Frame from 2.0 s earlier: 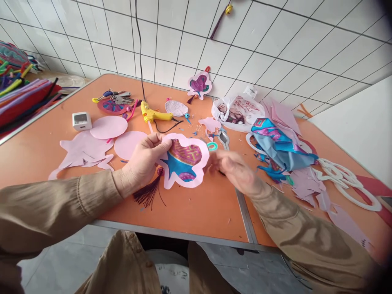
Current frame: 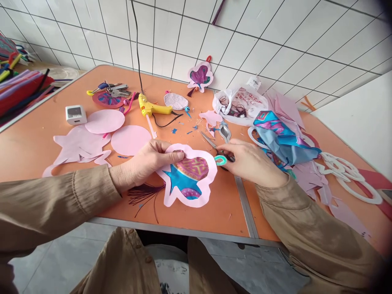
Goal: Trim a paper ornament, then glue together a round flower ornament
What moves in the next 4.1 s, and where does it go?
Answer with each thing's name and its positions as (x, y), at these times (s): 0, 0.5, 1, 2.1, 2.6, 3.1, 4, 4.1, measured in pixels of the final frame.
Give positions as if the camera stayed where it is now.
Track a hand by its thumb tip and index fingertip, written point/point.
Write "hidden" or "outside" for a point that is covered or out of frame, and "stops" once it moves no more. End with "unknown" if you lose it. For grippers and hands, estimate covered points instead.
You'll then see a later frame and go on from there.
pink paper ornament with blue and patterned inset, teal loop and tassel: (189, 175) (188, 181) (185, 188) (186, 184) (186, 184) (185, 183) (185, 185) (185, 187)
black-handled scissors: (215, 146) (216, 147) (227, 140) (209, 161) (208, 160) (207, 159) (213, 150) (215, 145)
left hand: (192, 155)/(183, 165) (194, 159)/(183, 169) (197, 165)/(187, 172) (192, 157)/(181, 166) (192, 158)/(180, 168) (189, 157)/(179, 166) (192, 161)/(182, 169) (193, 162)/(181, 171)

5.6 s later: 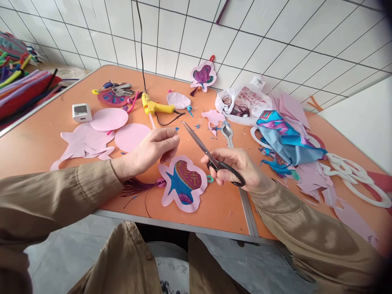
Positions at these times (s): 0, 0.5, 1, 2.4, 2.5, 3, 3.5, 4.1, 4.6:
pink paper ornament with blue and patterned inset, teal loop and tassel: (184, 184) (184, 183) (183, 180) (189, 184) (188, 182) (188, 184) (186, 169) (189, 150) (194, 154)
black-handled scissors: (211, 158) (211, 148) (209, 147) (210, 161) (209, 160) (209, 162) (217, 147) (219, 139) (227, 137)
left hand: (186, 140)/(173, 154) (187, 157)/(181, 147) (185, 163)/(178, 163) (195, 161)/(187, 168) (196, 161)/(188, 167) (194, 162)/(187, 167) (191, 148)/(180, 159) (185, 140)/(181, 142) (178, 134)/(191, 146)
right hand: (215, 174)/(201, 164) (203, 161)/(205, 151) (205, 166)/(202, 149) (224, 180)/(204, 169) (221, 179)/(204, 169) (216, 177)/(201, 165) (222, 160)/(207, 154) (204, 156)/(208, 145) (209, 150)/(217, 141)

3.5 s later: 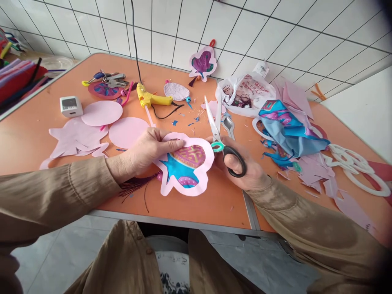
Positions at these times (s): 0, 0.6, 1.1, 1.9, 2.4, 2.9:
pink paper ornament with blue and patterned inset, teal loop and tassel: (186, 165) (188, 144) (193, 149) (186, 143) (187, 144) (186, 136)
black-handled scissors: (219, 140) (220, 132) (229, 129) (218, 134) (221, 136) (219, 138)
left hand: (190, 143)/(179, 155) (183, 134)/(179, 136) (176, 127)/(191, 140) (177, 126)/(184, 131) (177, 128)/(191, 133) (174, 123)/(183, 125)
right hand: (225, 154)/(207, 148) (204, 151)/(209, 139) (210, 144)/(218, 134) (221, 141)/(217, 125) (219, 144)/(223, 134) (222, 137)/(222, 137)

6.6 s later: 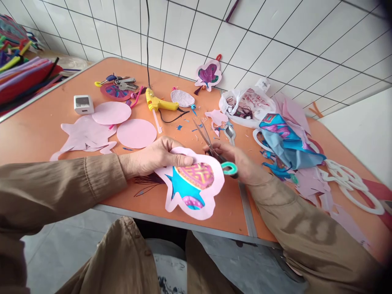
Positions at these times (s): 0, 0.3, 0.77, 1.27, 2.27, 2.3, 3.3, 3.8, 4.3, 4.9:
pink paper ornament with blue and patterned inset, teal loop and tassel: (192, 184) (189, 183) (187, 179) (188, 179) (192, 159) (192, 159) (203, 133) (197, 128) (180, 117) (181, 125)
black-handled scissors: (211, 149) (209, 160) hidden hidden (227, 126) (230, 124) (241, 112) (247, 114) (229, 147) (213, 164)
left hand: (203, 164)/(189, 170) (203, 165)/(189, 169) (201, 158)/(191, 166) (201, 156)/(179, 168) (195, 144)/(188, 160) (195, 144)/(188, 160) (166, 105)/(166, 119) (196, 138)/(199, 147) (172, 119)/(177, 119) (171, 124)/(178, 120)
right hand: (220, 162)/(207, 149) (218, 175)/(201, 166) unknown

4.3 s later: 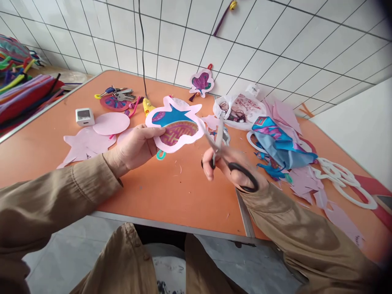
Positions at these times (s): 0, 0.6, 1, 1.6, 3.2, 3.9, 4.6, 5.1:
pink paper ornament with blue and patterned inset, teal loop and tassel: (175, 127) (176, 133) (181, 140) (181, 141) (179, 147) (179, 149) (179, 150) (178, 145)
black-handled scissors: (219, 153) (207, 169) (202, 172) (199, 172) (198, 175) (198, 180) (200, 182) (199, 194)
left hand: (168, 129)/(172, 128) (167, 133)/(174, 129) (173, 137)/(178, 139) (172, 137)/(178, 138) (172, 141)/(174, 145) (169, 140)/(175, 141) (169, 142)/(177, 144) (171, 140)/(175, 141)
right hand: (228, 173)/(206, 162) (222, 181)/(203, 181) (211, 182)/(197, 183) (206, 182)/(196, 182) (203, 189)/(196, 186) (198, 197)/(196, 189) (199, 201)/(195, 191) (202, 220)/(199, 202)

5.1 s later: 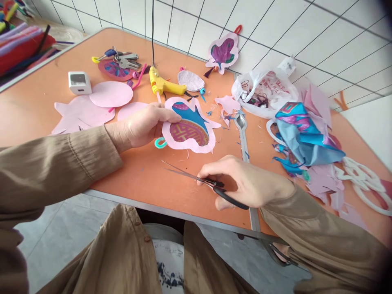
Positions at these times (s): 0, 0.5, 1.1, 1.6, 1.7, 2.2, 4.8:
pink paper ornament with blue and patterned inset, teal loop and tassel: (188, 125) (189, 118) (189, 122) (188, 124) (188, 125) (188, 126) (188, 134)
black-handled scissors: (207, 182) (239, 167) (223, 165) (218, 164) (219, 164) (217, 164) (210, 178)
left hand: (181, 118)/(185, 119) (180, 110)/(186, 110) (179, 115)/(189, 116) (182, 113)/(187, 117) (182, 112)/(186, 117) (184, 116)/(184, 121) (181, 123)/(180, 127)
right hand: (208, 210)/(206, 191) (281, 191)/(230, 181) (255, 188)/(218, 178) (240, 183)/(211, 175) (240, 183)/(212, 176) (233, 183)/(210, 176) (217, 209)/(209, 189)

